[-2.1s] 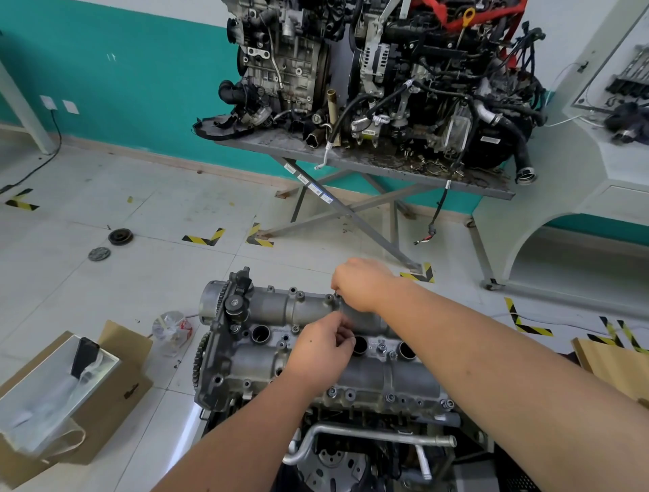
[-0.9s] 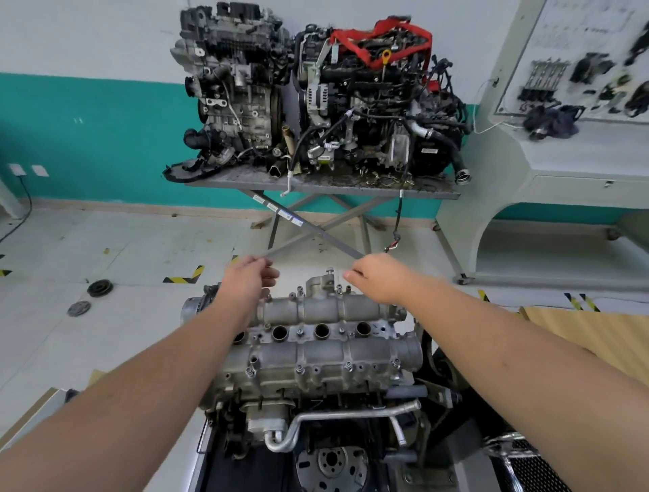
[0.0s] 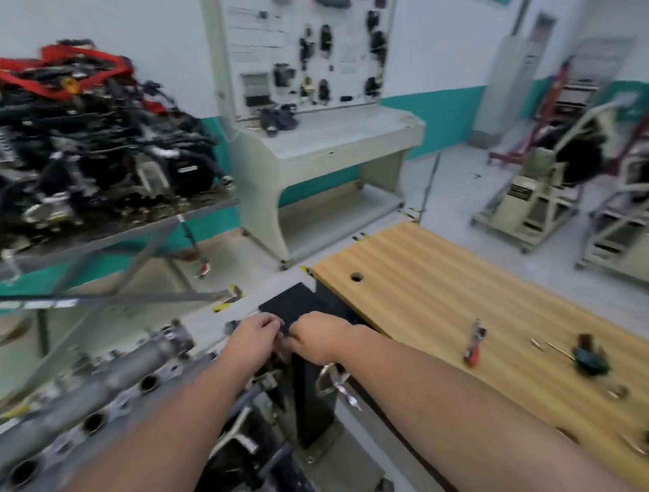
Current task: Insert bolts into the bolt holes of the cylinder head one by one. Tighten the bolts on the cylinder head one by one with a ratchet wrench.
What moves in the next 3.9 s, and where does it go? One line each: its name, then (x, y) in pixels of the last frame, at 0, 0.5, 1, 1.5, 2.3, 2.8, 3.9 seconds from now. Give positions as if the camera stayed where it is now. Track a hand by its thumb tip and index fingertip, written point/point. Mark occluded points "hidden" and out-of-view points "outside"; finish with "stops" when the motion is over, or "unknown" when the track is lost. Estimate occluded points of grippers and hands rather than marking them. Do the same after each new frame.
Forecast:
ratchet wrench with red handle: (475, 345) (475, 345) (475, 345) (500, 356) (313, 236) (158, 274) (109, 282)
steel socket extension bar: (476, 329) (476, 329) (476, 329) (477, 339) (277, 244) (32, 319) (61, 319)
left hand: (281, 321)/(292, 329) (440, 310)/(442, 312) (468, 345)/(463, 345) (464, 357)/(464, 357) (280, 282)/(285, 261) (60, 289)/(54, 330) (64, 311)/(51, 362)
right hand: (294, 335)/(311, 346) (458, 318)/(465, 327) (478, 353)/(488, 355) (494, 358)/(495, 363) (308, 229)/(300, 202) (138, 263)/(126, 237) (111, 291)/(59, 269)

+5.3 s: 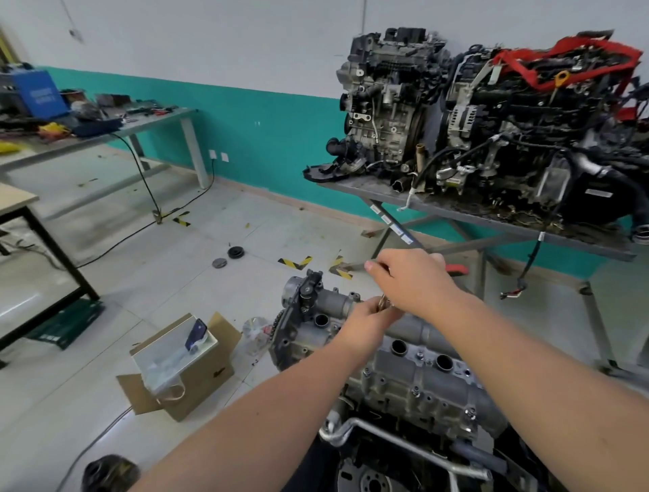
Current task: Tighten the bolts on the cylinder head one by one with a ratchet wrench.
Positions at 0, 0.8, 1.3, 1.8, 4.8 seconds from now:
ratchet wrench with red handle: (431, 271) (403, 249) (479, 261) (514, 282) (496, 301)
steel socket extension bar: (382, 305) (398, 313) (464, 342) (500, 370) (487, 373)
left hand: (402, 307)/(388, 318) (420, 331)/(419, 315) (452, 374)/(449, 369) (496, 394)/(483, 402) (491, 398)/(465, 399)
right hand: (367, 257)/(384, 280) (393, 259)/(394, 261) (467, 271)/(464, 271) (502, 290)/(494, 292) unknown

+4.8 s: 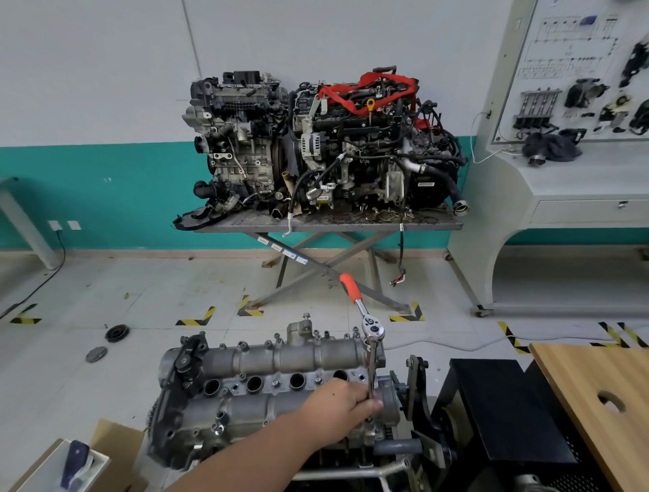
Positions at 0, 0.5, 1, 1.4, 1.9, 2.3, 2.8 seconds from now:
ratchet wrench with red handle: (361, 305) (361, 306) (367, 304) (383, 312) (413, 357) (323, 361) (398, 319)
steel socket extension bar: (371, 373) (371, 374) (373, 373) (372, 380) (366, 378) (370, 395) (367, 381)
left hand: (378, 397)/(363, 407) (378, 397)/(361, 409) (380, 399)/(363, 414) (380, 402)/(370, 418) (375, 401)/(362, 419) stops

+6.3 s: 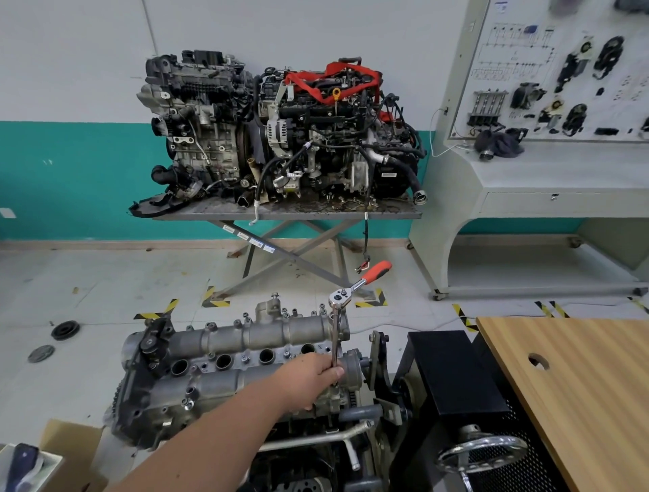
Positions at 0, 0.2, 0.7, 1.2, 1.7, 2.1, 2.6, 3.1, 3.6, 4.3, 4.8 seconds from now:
ratchet wrench with red handle: (360, 284) (361, 283) (353, 282) (340, 355) (330, 280) (367, 328) (291, 310) (370, 299) (300, 337) (293, 335) (294, 304)
steel socket extension bar: (335, 342) (336, 340) (335, 344) (336, 343) (338, 343) (332, 345) (336, 355) (332, 347) stops

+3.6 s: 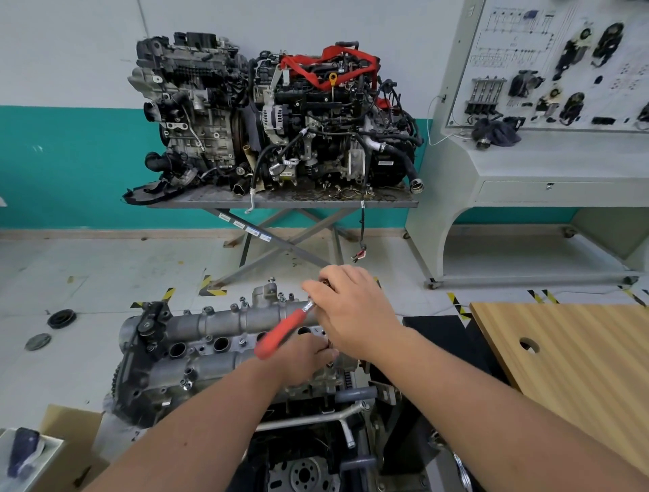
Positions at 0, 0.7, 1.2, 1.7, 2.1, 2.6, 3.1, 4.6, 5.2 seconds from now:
ratchet wrench with red handle: (296, 318) (290, 314) (290, 285) (331, 264) (376, 296) (289, 301) (368, 278) (371, 287) (285, 299)
right hand: (318, 299)/(307, 280) (320, 295)/(306, 280) (323, 284)/(310, 288) (327, 286)/(319, 274) (335, 280)/(328, 273) (307, 290)/(307, 275) (325, 268)/(330, 268) (327, 270)/(324, 264) (296, 287)/(303, 279)

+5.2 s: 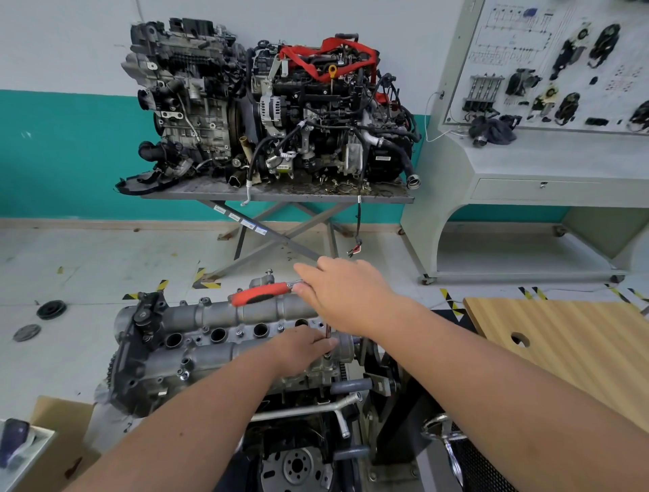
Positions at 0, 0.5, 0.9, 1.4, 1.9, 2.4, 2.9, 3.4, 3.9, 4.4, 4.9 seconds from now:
ratchet wrench with red handle: (285, 289) (342, 256) (366, 281) (292, 308) (313, 257) (373, 281) (288, 291) (339, 260) (343, 320) (293, 308) (300, 263)
steel socket extension bar: (328, 330) (331, 318) (324, 319) (328, 318) (332, 316) (327, 316) (329, 318) (331, 319) (328, 331) (329, 325) (331, 319)
right hand: (297, 278)/(302, 270) (323, 268)/(322, 269) (329, 261)/(326, 252) (304, 293)/(293, 264) (315, 264)/(314, 279) (338, 256)/(332, 245) (299, 286)/(311, 273) (321, 265)/(320, 268) (315, 279)/(310, 253) (299, 300)/(294, 260) (312, 265)/(320, 288)

